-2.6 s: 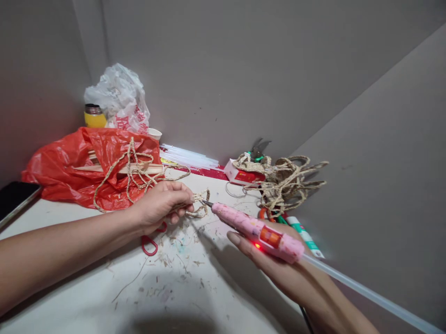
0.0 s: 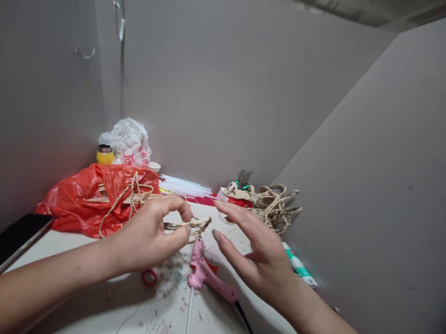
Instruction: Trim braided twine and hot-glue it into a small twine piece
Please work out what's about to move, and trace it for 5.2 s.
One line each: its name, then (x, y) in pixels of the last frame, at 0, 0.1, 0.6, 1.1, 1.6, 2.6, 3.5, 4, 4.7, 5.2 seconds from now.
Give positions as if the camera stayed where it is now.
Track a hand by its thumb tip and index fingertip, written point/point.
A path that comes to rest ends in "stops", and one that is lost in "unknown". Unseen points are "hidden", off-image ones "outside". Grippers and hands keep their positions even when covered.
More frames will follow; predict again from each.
braided twine piece with long tail: (196, 226) (194, 227) (192, 229) (195, 230) (190, 232) (194, 239) (197, 236) (194, 236) (202, 240) (202, 245)
left hand: (237, 224)/(241, 227) (237, 225)/(242, 227) (240, 220)/(242, 223) (243, 230)/(245, 229) (243, 236)/(247, 226) (241, 236)/(244, 237) (245, 226)/(247, 230) (249, 231)/(248, 233) (253, 237)/(254, 237) (253, 247)/(255, 239)
right hand: (275, 230)/(268, 204) (268, 230)/(259, 209) (262, 226)/(253, 221) (255, 234)/(248, 224) (256, 241)/(251, 235) (256, 249)/(255, 218) (261, 244)/(253, 239) (258, 244)/(253, 248) (256, 248)/(253, 256) (255, 249)/(255, 252)

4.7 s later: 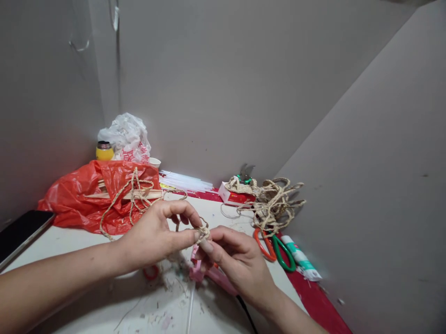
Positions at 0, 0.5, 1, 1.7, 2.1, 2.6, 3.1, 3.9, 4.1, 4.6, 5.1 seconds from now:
braided twine piece with long tail: (201, 235) (200, 239) (201, 239) (195, 229) (197, 232) (197, 238) (201, 238) (193, 220) (187, 218) (179, 227) (184, 226)
left hand: (252, 231)/(254, 231) (252, 240)/(254, 232) (256, 244)/(254, 232) (244, 230)/(255, 206) (246, 234)/(258, 209) (260, 246)/(259, 199) (259, 248)/(262, 206) (252, 222)/(251, 201) (249, 216)/(243, 202) (241, 218)/(234, 208) (241, 215)/(238, 212)
right hand: (255, 241)/(253, 250) (254, 242)/(255, 246) (253, 238)/(264, 244) (255, 237)/(260, 216) (252, 236)/(251, 224) (259, 237)/(259, 233) (261, 236)/(262, 231) (290, 207)/(277, 206) (283, 209)/(270, 211) (344, 208)/(340, 217) (273, 276)/(260, 234)

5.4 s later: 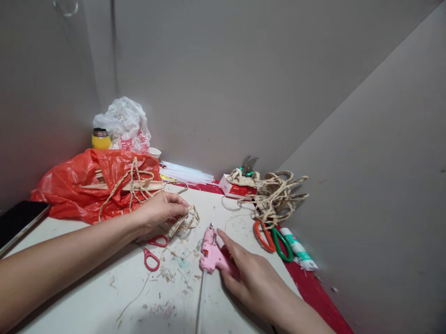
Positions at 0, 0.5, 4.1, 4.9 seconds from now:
pink hot glue gun: (213, 254) (298, 236) hidden (242, 254)
braided twine piece with long tail: (184, 221) (185, 224) (198, 230) (198, 229)
left hand: (242, 209)/(241, 208) (244, 210)/(242, 208) (248, 220)/(247, 220) (248, 219)/(247, 218)
right hand: (279, 263)/(269, 227) (330, 238)/(316, 226) unknown

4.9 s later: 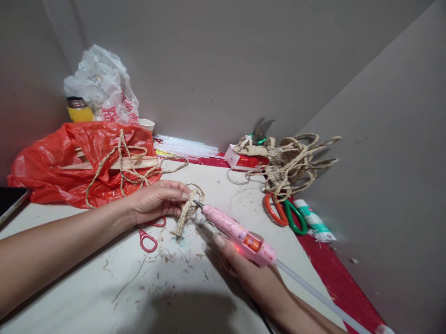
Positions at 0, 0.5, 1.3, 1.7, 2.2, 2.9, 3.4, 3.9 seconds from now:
pink hot glue gun: (238, 237) (226, 248) (163, 308) stops
braided twine piece with long tail: (186, 212) (180, 201) (135, 193) (126, 198) (141, 198) (152, 199) (151, 202) (156, 201)
left hand: (245, 197)/(244, 196) (239, 185)/(239, 183) (235, 169)/(228, 164) (232, 164)/(224, 162) (234, 173)/(230, 170) (234, 178)/(233, 173) (234, 183)/(232, 179) (239, 179)/(239, 177)

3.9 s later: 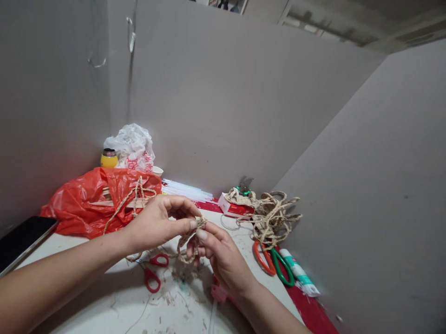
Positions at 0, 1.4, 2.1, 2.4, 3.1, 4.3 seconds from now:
braided twine piece with long tail: (195, 232) (195, 244) (196, 228) (195, 228) (188, 217) (204, 225)
left hand: (253, 221)/(252, 220) (257, 234)/(258, 195) (252, 214)/(249, 179) (255, 229)/(254, 182) (247, 215)/(249, 174) (248, 207)/(245, 213)
right hand: (248, 227)/(240, 229) (246, 237)/(249, 242) (241, 245)/(238, 242) (242, 247)/(240, 246) (238, 251)/(239, 241) (254, 234)/(255, 232)

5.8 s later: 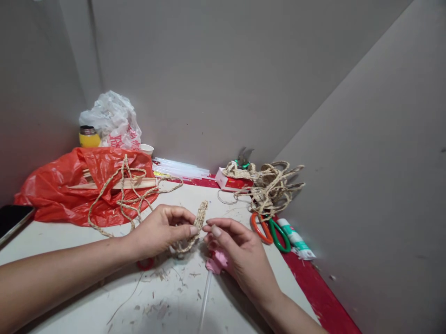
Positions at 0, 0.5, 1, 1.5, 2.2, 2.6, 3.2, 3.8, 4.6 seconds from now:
braided twine piece with long tail: (199, 220) (188, 201) (185, 222) (189, 222) (195, 227) (189, 223) stops
left hand: (254, 229)/(251, 227) (244, 212)/(250, 208) (230, 219)/(241, 226) (230, 212)/(231, 214) (245, 232)/(245, 211) (240, 200)/(239, 191) (227, 186)/(231, 177) (241, 199)/(255, 192) (273, 269)/(277, 223)
right hand: (265, 225)/(261, 221) (265, 227)/(262, 224) (270, 222)/(270, 239) (255, 233)/(263, 245) (250, 232)/(256, 220) (250, 234)/(250, 223) (251, 240)/(245, 212) (269, 234)/(263, 222) (267, 237)/(265, 221)

